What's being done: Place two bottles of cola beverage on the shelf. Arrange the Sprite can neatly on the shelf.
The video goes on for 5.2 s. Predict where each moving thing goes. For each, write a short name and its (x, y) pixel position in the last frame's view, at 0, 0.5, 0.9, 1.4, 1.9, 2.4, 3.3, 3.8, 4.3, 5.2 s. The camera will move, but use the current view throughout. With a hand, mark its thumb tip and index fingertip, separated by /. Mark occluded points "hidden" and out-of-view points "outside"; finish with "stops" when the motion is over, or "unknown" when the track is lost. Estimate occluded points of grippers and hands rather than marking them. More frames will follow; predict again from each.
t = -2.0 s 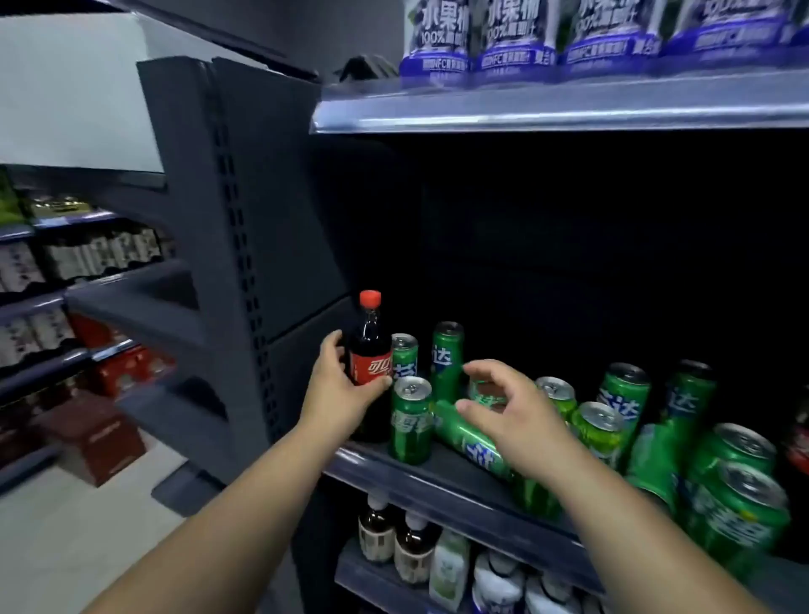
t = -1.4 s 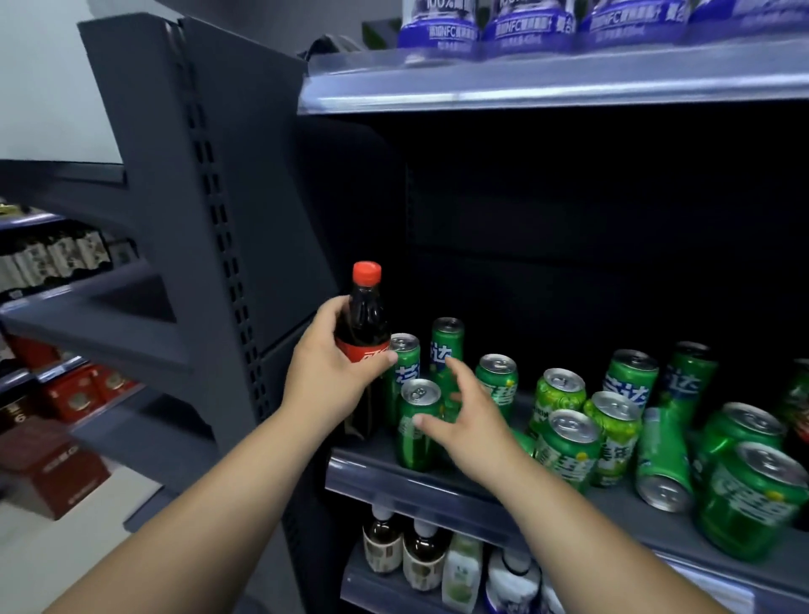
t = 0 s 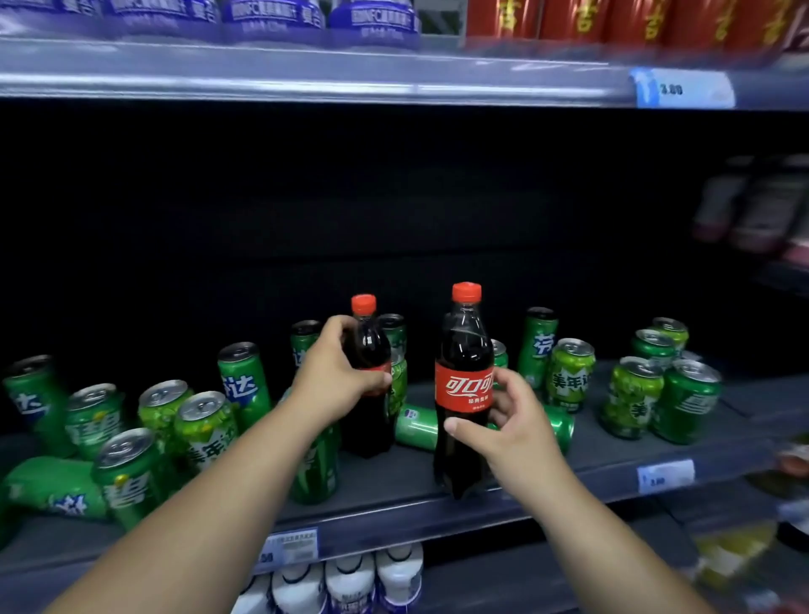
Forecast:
cola bottle with red cap: (464, 387) (557, 387) (779, 380) outside (772, 356) outside hidden hidden hidden hidden
cola bottle with red cap: (367, 377) (480, 363) (729, 363) (789, 345) (747, 347) (749, 347) hidden hidden hidden hidden
tall green Fanta can: (57, 490) (57, 490) (57, 490) (57, 490) (57, 490) (57, 490) (57, 490) (57, 490) (57, 490) (34, 488)
left hand: (392, 379)/(365, 330) (507, 368)/(490, 301) (748, 375)/(730, 308) outside/(781, 297) (768, 347)/(734, 303) (747, 347)/(710, 302) (230, 588)/(213, 534) (71, 585)/(60, 522) outside outside
right hand: (444, 432)/(472, 376) (533, 424)/(569, 373) (749, 415)/(780, 366) outside (758, 384)/(784, 345) outside (302, 561)/(305, 481) (121, 570)/(128, 495) (9, 575)/(39, 491) (63, 512)/(82, 438)

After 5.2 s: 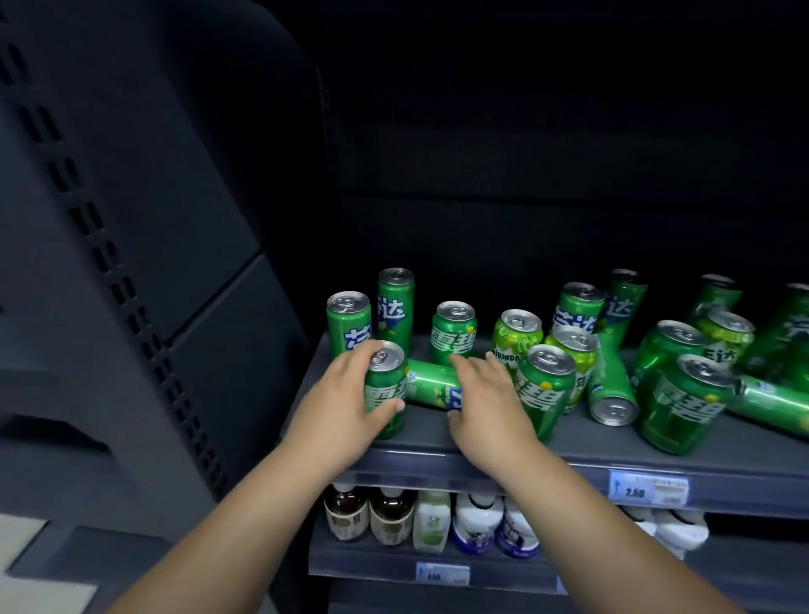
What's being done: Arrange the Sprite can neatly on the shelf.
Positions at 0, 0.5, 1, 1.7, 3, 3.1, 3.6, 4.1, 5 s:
short green Sprite can: (384, 390) (368, 390) (371, 390) (414, 376) (412, 364) (413, 364) (474, 375) (488, 380) (488, 380)
tall green Fanta can: (432, 385) (433, 391) (466, 381) (460, 393) (345, 384) (338, 384) (325, 379) (315, 374) (346, 351)
tall green Fanta can: (349, 325) (349, 325) (349, 325) (349, 325) (349, 325) (349, 325) (349, 325) (349, 325) (402, 358)
left hand: (402, 404)/(385, 345) (382, 407)/(370, 350) (385, 406)/(371, 349) (412, 390)/(404, 327) (356, 405)/(335, 367) (349, 404)/(327, 364) (341, 400)/(312, 358) (330, 410)/(294, 350) (360, 388)/(338, 339)
right hand: (454, 410)/(455, 349) (444, 427)/(463, 369) (453, 383)/(493, 320) (456, 377)/(465, 324) (398, 374)/(429, 321) (403, 372)/(434, 325) (446, 382)/(490, 323) (351, 359)/(378, 303) (393, 378)/(413, 336)

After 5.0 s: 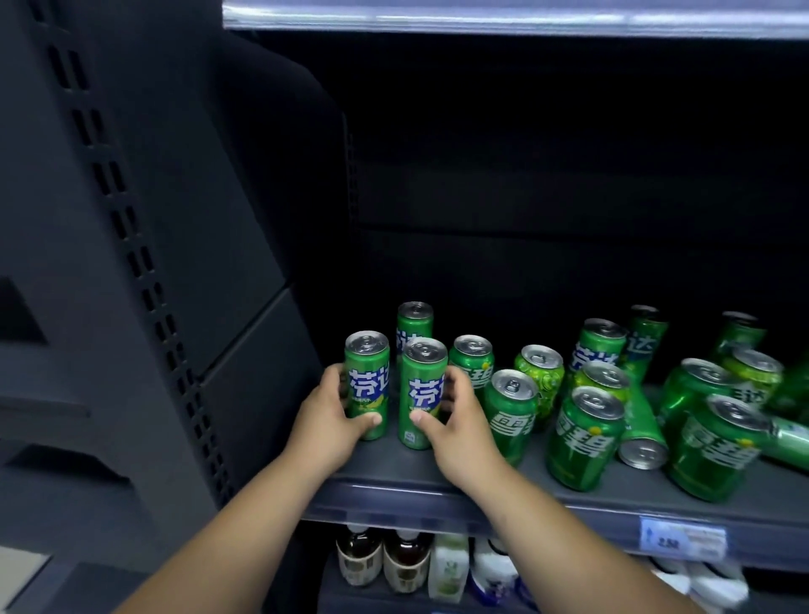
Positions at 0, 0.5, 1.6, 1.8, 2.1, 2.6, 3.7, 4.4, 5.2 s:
tall green Fanta can: (367, 385) (384, 388) (398, 367) stops
tall green Fanta can: (422, 392) (430, 390) (441, 368) stops
tall green Fanta can: (413, 329) (413, 329) (425, 309) (441, 269) (532, 263) (579, 298) (376, 422) (383, 418) (385, 423)
tall green Fanta can: (597, 348) (597, 348) (597, 348) (597, 348) (597, 348) (611, 329) (431, 418) stops
left hand: (378, 422)/(358, 372) (403, 417)/(374, 365) (434, 316)/(429, 284) (450, 268)/(439, 233) (542, 258)/(525, 202) (594, 287)/(564, 238) (391, 399)/(375, 351) (398, 450)/(375, 401) (419, 405)/(406, 347)
right hand: (412, 413)/(433, 370) (411, 411)/(440, 360) (442, 330)/(467, 280) (488, 312)/(511, 259) (582, 337)/(610, 293) (592, 327)/(625, 279) (418, 416)/(442, 358) (426, 441)/(440, 380) (401, 416)/(418, 337)

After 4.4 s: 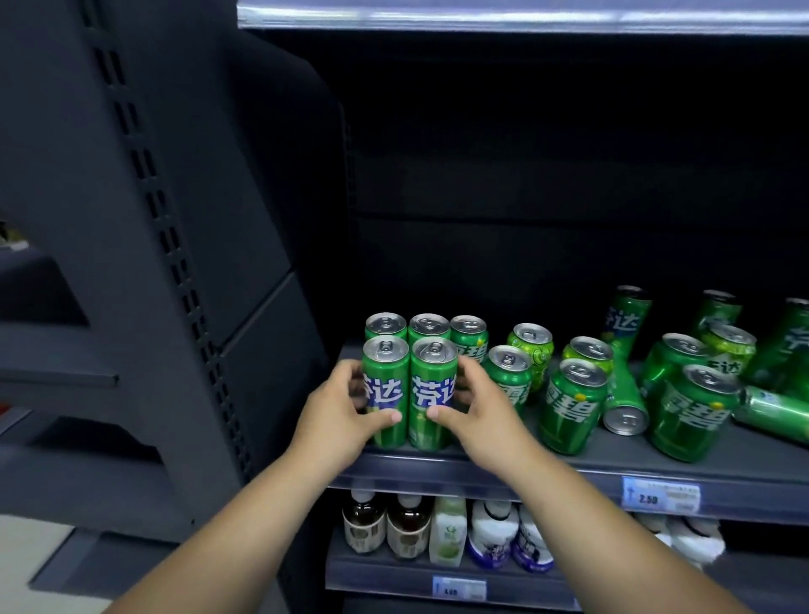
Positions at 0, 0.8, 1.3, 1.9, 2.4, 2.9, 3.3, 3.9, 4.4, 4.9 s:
short green Sprite can: (506, 384) (506, 384) (506, 384) (506, 384) (518, 381) (546, 370) (546, 394) stops
short green Sprite can: (573, 406) (573, 406) (573, 406) (573, 406) (592, 392) (625, 376) stops
tall green Fanta can: (626, 320) (626, 320) (626, 320) (626, 320) (626, 320) (626, 320) (626, 320) (625, 299) (664, 278) (720, 342)
left hand: (400, 419)/(378, 375) (419, 375)/(406, 325) (433, 381)/(410, 310) (540, 443)/(515, 371) (533, 400)/(503, 343) (573, 386)/(532, 335) (653, 345)/(645, 307) (639, 310)/(628, 268) (671, 271)/(678, 239) (740, 329)/(713, 287)
right hand: (425, 411)/(437, 355) (403, 386)/(417, 316) (413, 398)/(436, 304) (563, 426)/(600, 385) (581, 411)/(613, 366) (613, 409)/(639, 348) (744, 356)/(738, 326) (746, 353)/(737, 323) (724, 345)/(721, 315) (704, 415)/(689, 372)

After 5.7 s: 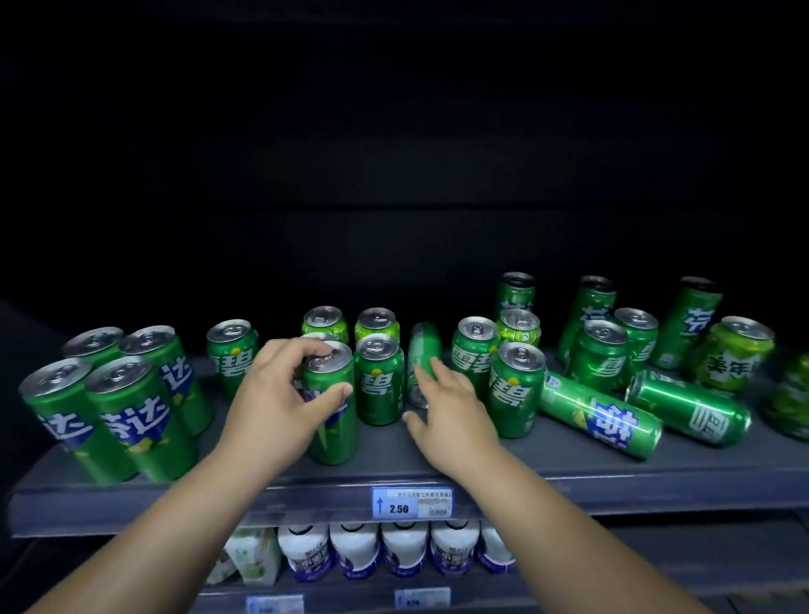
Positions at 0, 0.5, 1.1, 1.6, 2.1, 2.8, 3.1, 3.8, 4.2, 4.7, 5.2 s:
tall green Fanta can: (330, 403) (325, 404) (325, 404) (328, 406) (326, 408) (306, 416) (306, 416) (306, 416) (306, 416) (328, 407) (325, 412)
tall green Fanta can: (423, 361) (423, 394) (447, 398) (428, 380) (437, 404) (382, 416) stops
short green Sprite can: (235, 358) (235, 358) (235, 358) (235, 358) (235, 358) (235, 358) (235, 358) (228, 347) (359, 364) (562, 411) (558, 410)
left hand: (347, 387)/(331, 353) (342, 396)/(323, 360) (340, 403)/(319, 359) (347, 409)/(325, 344) (345, 410)/(310, 346) (202, 385)/(191, 336) (122, 394)/(123, 371) (122, 394)/(131, 376) (286, 401)/(270, 334) (342, 410)/(312, 349) (348, 406)/(309, 340)
right hand: (405, 411)/(418, 359) (391, 434)/(406, 380) (433, 411)/(464, 381) (426, 415)/(479, 347) (417, 411)/(447, 330) (333, 400)/(352, 317) (207, 375)/(227, 310) (194, 344)/(251, 294) (319, 365)/(396, 284) (533, 408)/(586, 361) (390, 420)/(418, 346)

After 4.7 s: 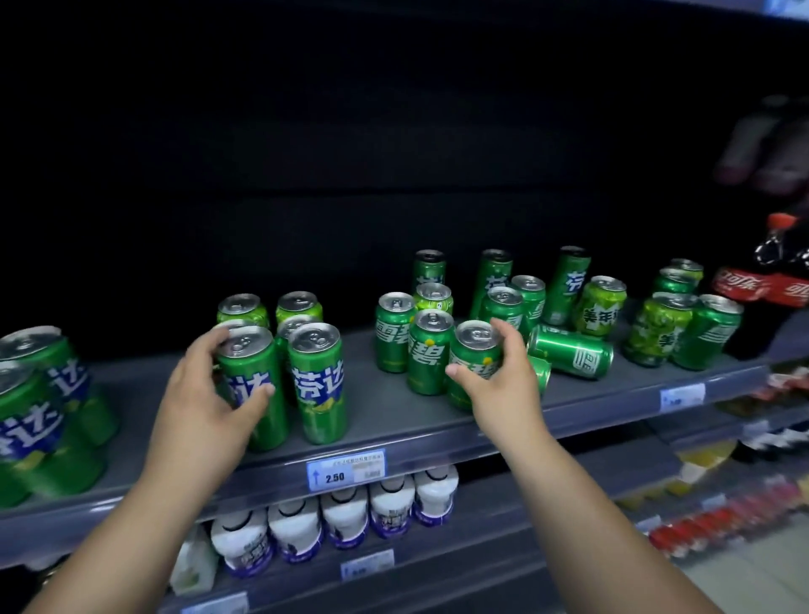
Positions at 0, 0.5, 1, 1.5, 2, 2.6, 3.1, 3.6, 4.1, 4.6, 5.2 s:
short green Sprite can: (227, 337) (227, 337) (227, 337) (227, 337) (227, 337) (227, 337) (227, 337) (227, 337) (227, 337) (227, 337) (241, 367)
short green Sprite can: (291, 337) (291, 337) (291, 337) (291, 337) (291, 337) (291, 337) (291, 337) (291, 337) (291, 337) (291, 337) (301, 358)
tall green Fanta can: (253, 389) (250, 392) (138, 365) (96, 372) (88, 370) (98, 338) (102, 339) (100, 345) stops
tall green Fanta can: (319, 384) (319, 384) (210, 395) (152, 404) (124, 406) (104, 411) (87, 416) (95, 423) (81, 408) stops
left hand: (269, 391)/(230, 333) (274, 385)/(226, 324) (160, 354)/(154, 296) (122, 360)/(111, 325) (104, 337)/(115, 323) (105, 316)/(121, 320) (110, 315)/(122, 327) (107, 317)/(118, 335) (96, 302)/(107, 301) (243, 345)/(235, 286) (271, 324)/(251, 302)
right hand: (448, 366)/(488, 320) (316, 390)/(339, 319) (182, 392)/(212, 319) (123, 403)/(162, 330) (115, 403)/(123, 345) (93, 426)/(110, 368) (82, 423)/(89, 365) (77, 436)/(111, 383) (97, 419)/(141, 365) (280, 367)/(296, 332) (267, 372)/(296, 294)

